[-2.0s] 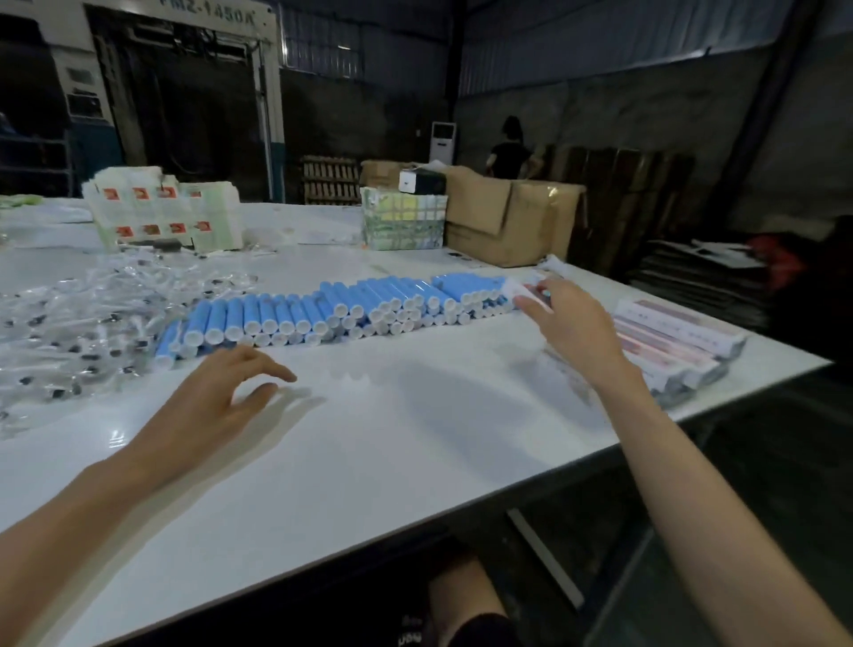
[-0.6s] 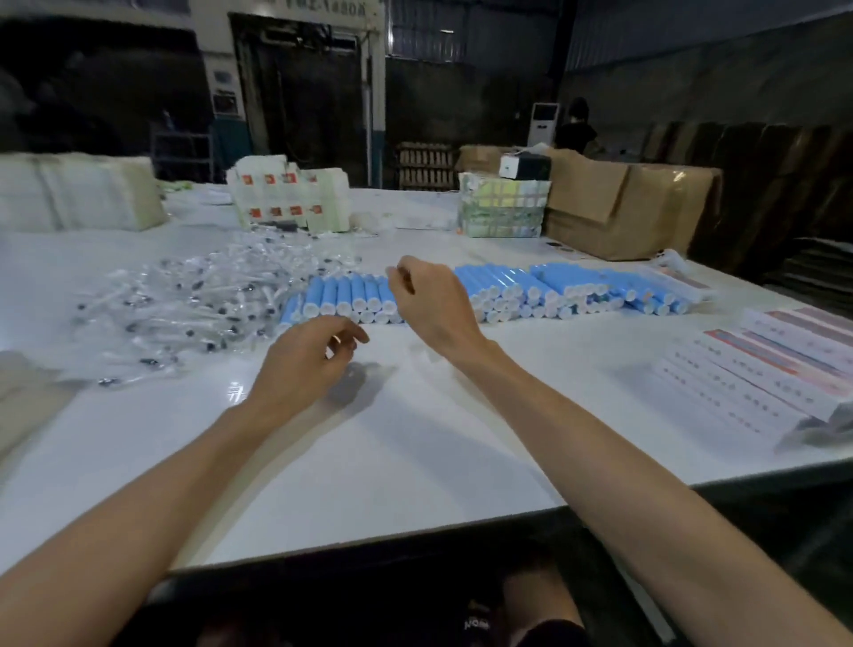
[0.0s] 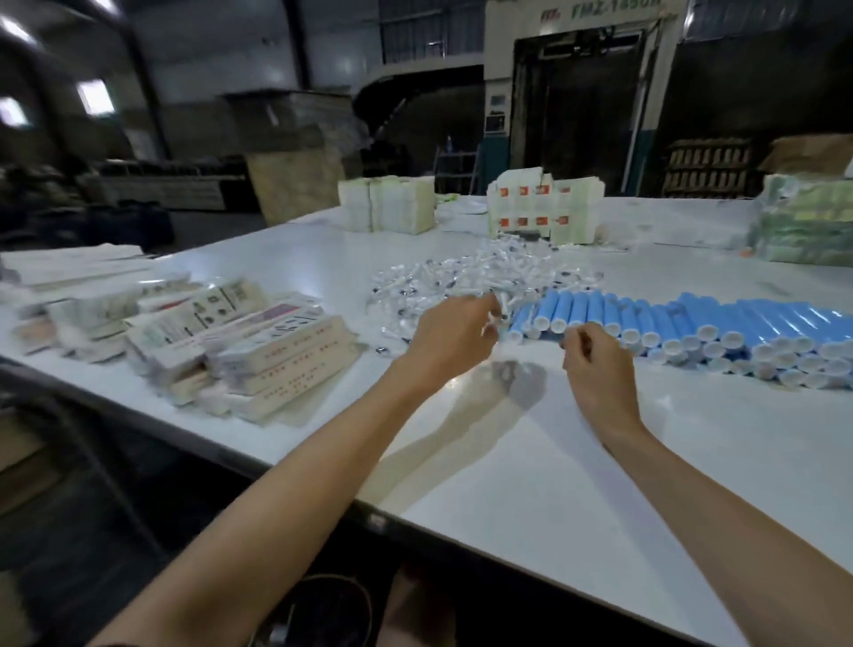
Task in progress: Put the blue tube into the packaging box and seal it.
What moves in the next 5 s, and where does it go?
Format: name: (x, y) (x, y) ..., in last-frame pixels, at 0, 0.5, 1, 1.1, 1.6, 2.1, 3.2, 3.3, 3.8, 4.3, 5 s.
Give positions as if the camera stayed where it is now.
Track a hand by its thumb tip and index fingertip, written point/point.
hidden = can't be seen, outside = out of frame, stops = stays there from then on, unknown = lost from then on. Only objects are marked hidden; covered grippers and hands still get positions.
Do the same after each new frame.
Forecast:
white printed packaging box: (277, 345) (270, 341) (298, 336) (301, 331) (465, 331) (561, 364) (546, 361) (547, 360) (545, 359) (485, 343) (471, 324)
blue tube: hidden hidden hidden hidden hidden (715, 318) (625, 211) (602, 228) (578, 266) hidden hidden
left hand: (487, 326)/(493, 313) (334, 328)/(293, 315) (351, 309)/(325, 307) (356, 314)/(332, 300) (506, 312)/(484, 290) (548, 327)/(566, 333) (567, 324)/(567, 313) (567, 325)/(568, 313) (567, 319)/(572, 308) (482, 299)/(476, 300) (464, 281)/(461, 283)
right hand: (573, 336)/(569, 358) (564, 335)/(561, 357) (559, 336)/(559, 361) (559, 338)/(558, 361) (558, 343)/(556, 363) (687, 300)/(699, 299) (618, 212)/(614, 212) (594, 229)/(614, 216) (567, 283)/(588, 232) (541, 298)/(531, 294) (498, 296)/(492, 306)

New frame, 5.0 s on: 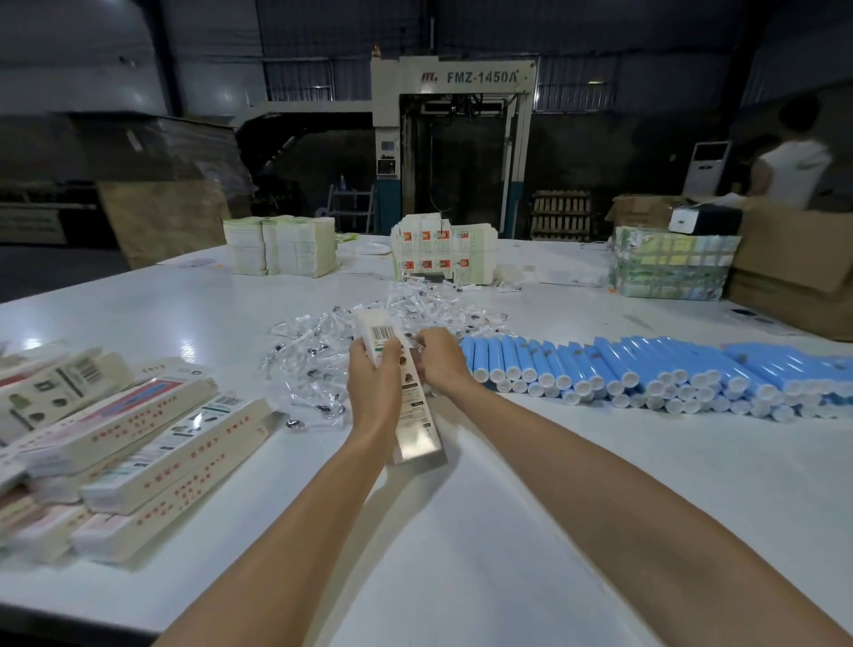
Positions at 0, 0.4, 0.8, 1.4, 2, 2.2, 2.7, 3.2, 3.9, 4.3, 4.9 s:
white printed packaging box: (403, 390) (473, 415) (492, 428) (493, 423) (501, 429) (506, 432) (506, 440) (508, 457) (506, 458) (508, 461) (505, 443)
wrapped white brush head: hidden (545, 321) (516, 303) hidden hidden hidden hidden hidden hidden hidden hidden
left hand: (389, 339)/(384, 341) (483, 373)/(473, 358) (514, 381)/(503, 363) (508, 371)/(501, 351) (515, 377)/(489, 337) (521, 377)/(498, 347) (520, 380)/(506, 354) (536, 399)/(523, 364) (537, 405)/(507, 361) (541, 406)/(515, 349) (523, 383)/(508, 344)
right hand: (421, 349)/(417, 361) (543, 316)/(549, 311) (516, 294)/(525, 272) (526, 331)/(515, 315) (521, 371)/(518, 341) (522, 373)/(514, 350) (524, 373)/(515, 368) (543, 360)/(535, 353) (532, 363)/(530, 365) (535, 373)/(532, 370) (523, 368)/(516, 352)

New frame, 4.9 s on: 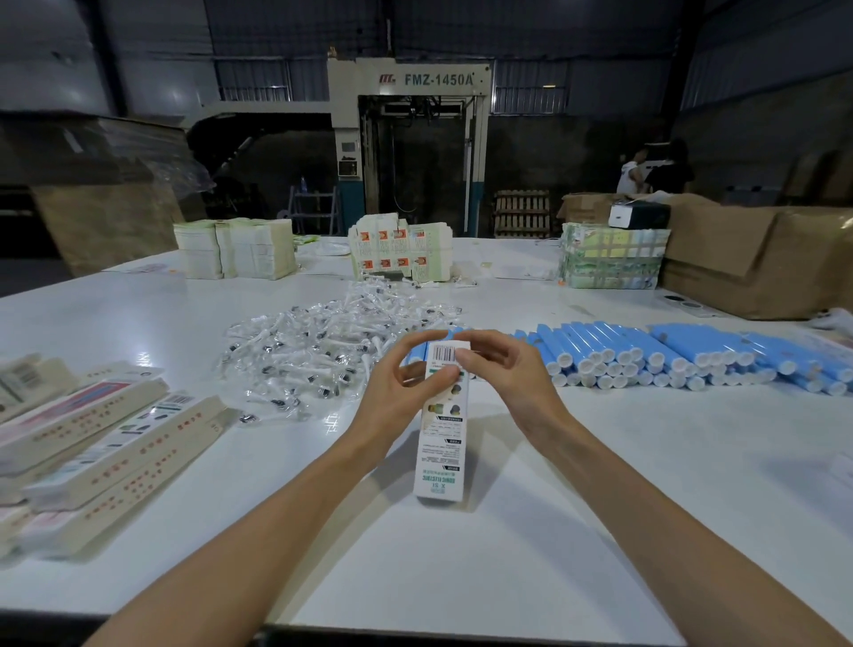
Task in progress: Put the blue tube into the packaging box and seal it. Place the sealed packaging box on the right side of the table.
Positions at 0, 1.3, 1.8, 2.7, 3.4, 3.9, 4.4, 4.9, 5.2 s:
white printed packaging box: (444, 420) (447, 394) (704, 394) outside hidden hidden hidden hidden hidden
white printed packaging box: (129, 450) (129, 450) (129, 450) (129, 450) (129, 450) (122, 455) (139, 444) (428, 397) (455, 413)
left hand: (457, 364)/(445, 330) (435, 349)/(420, 329) (470, 414)/(487, 390) (471, 420)/(490, 411) (426, 404)/(442, 407) (215, 407)/(166, 387) (202, 395)/(164, 389) (438, 400)/(406, 375) (452, 365)/(452, 378)
right hand: (458, 351)/(453, 337) (457, 354)/(427, 375) (660, 360)/(658, 350) outside (452, 377)/(450, 395) (449, 378)/(448, 399) (445, 383)/(444, 404) (427, 362)/(421, 372) (467, 354)/(466, 351)

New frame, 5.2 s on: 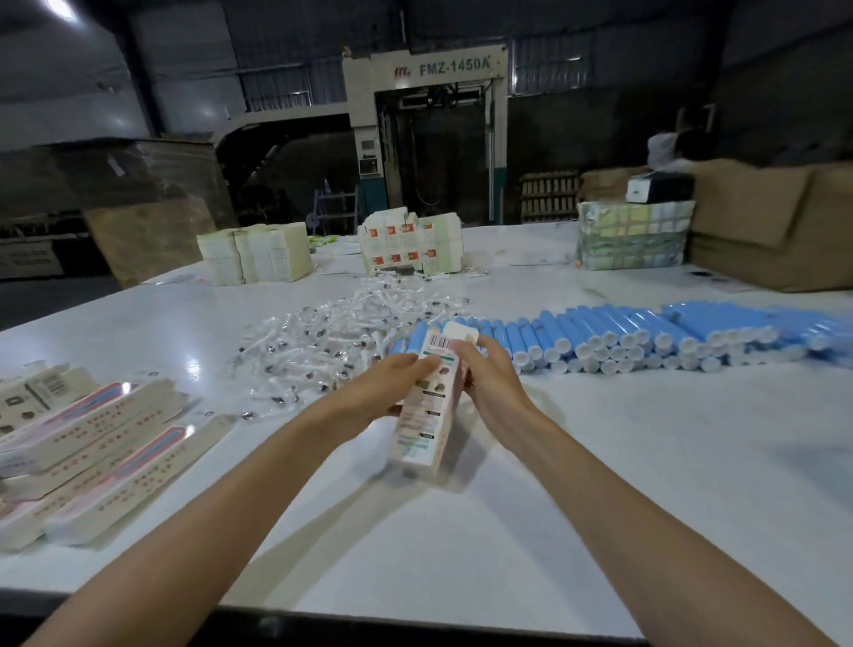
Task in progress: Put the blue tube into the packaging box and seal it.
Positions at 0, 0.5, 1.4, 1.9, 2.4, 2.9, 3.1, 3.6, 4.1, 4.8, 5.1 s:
white printed packaging box: (432, 403) (424, 383) (421, 385) (425, 396) (428, 400) (372, 379) (350, 377) (352, 365) (416, 384) (433, 401) (433, 400)
blue tube: hidden (573, 327) (516, 300) (484, 270) (472, 298) hidden hidden hidden hidden hidden hidden
wrapped white brush head: hidden hidden hidden hidden hidden hidden hidden hidden (495, 335) (467, 291) (451, 310)
left hand: (435, 356)/(440, 369) (427, 352)/(429, 359) (432, 351)/(432, 353) (442, 357)/(442, 356) (446, 361)/(448, 358) (368, 347)/(374, 350) (339, 350)/(345, 353) (345, 338)/(351, 342) (425, 351)/(430, 347) (455, 368)/(452, 357) (456, 367)/(452, 357)
right hand: (454, 344)/(455, 341) (548, 317)/(558, 315) (525, 312)/(507, 311) (467, 281)/(514, 230) (462, 301)/(479, 259) (423, 310)/(420, 309) (387, 326)/(390, 328) (392, 328)/(390, 317) (501, 337)/(484, 336) (481, 290)/(472, 262) (463, 313)/(456, 297)

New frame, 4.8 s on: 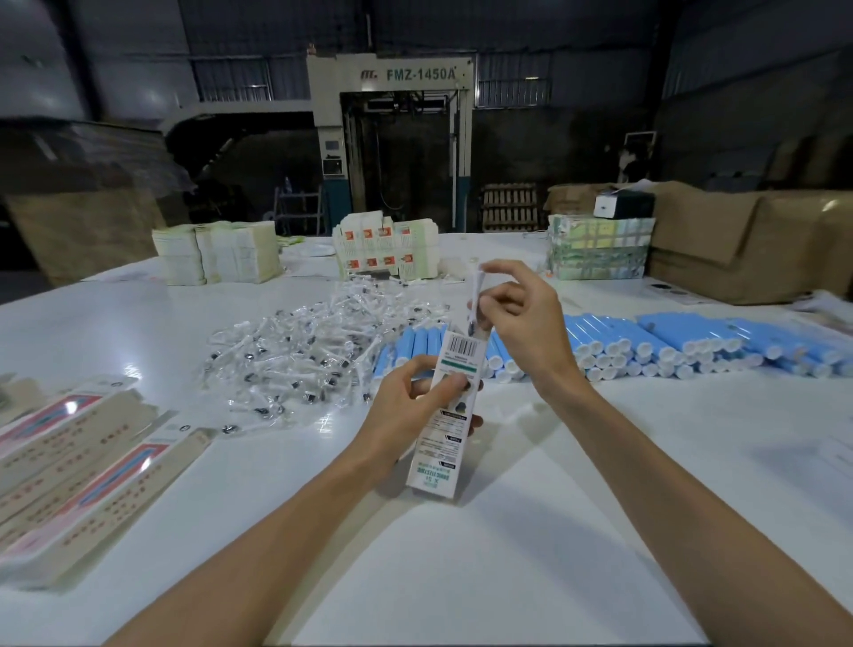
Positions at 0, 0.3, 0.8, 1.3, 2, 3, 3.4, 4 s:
white printed packaging box: (446, 414) (446, 413) (442, 400) (445, 402) (458, 425) (459, 432) (459, 442) (465, 461)
wrapped white brush head: (475, 300) (458, 319) hidden hidden hidden hidden hidden hidden
left hand: (463, 379)/(455, 367) (463, 377)/(455, 367) (448, 365)/(442, 356) (448, 364)/(428, 314) (463, 379)/(452, 342) (469, 386)/(452, 342) (479, 404)/(457, 338) (484, 416)/(471, 368)
right hand: (487, 300)/(481, 272) (469, 322)/(463, 306) (474, 320)/(471, 301) (452, 348)/(446, 324) (489, 330)/(480, 327) (473, 333)/(465, 340) (476, 346)/(468, 350) (484, 369)/(481, 372)

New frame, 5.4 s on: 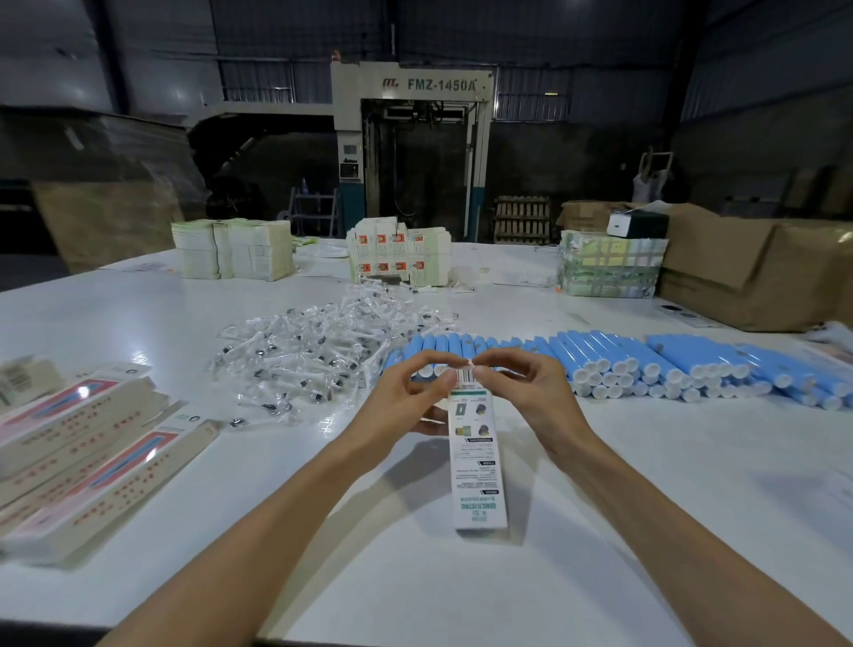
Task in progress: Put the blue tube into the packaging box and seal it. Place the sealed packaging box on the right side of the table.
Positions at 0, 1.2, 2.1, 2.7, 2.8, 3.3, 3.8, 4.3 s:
white printed packaging box: (475, 448) (471, 450) (487, 405) (788, 434) outside outside outside hidden
left hand: (456, 368)/(463, 361) (453, 366)/(452, 360) (438, 350)/(437, 347) (480, 428)/(495, 420) (482, 431)/(498, 428) (476, 437)/(496, 444) (473, 430)/(489, 434) (435, 413)/(436, 409)
right hand: (476, 368)/(475, 363) (470, 374)/(468, 367) (487, 350)/(450, 372) (710, 383)/(717, 383) (757, 430)/(784, 428) (836, 512)/outside (715, 437)/(733, 432) (454, 392)/(462, 412)

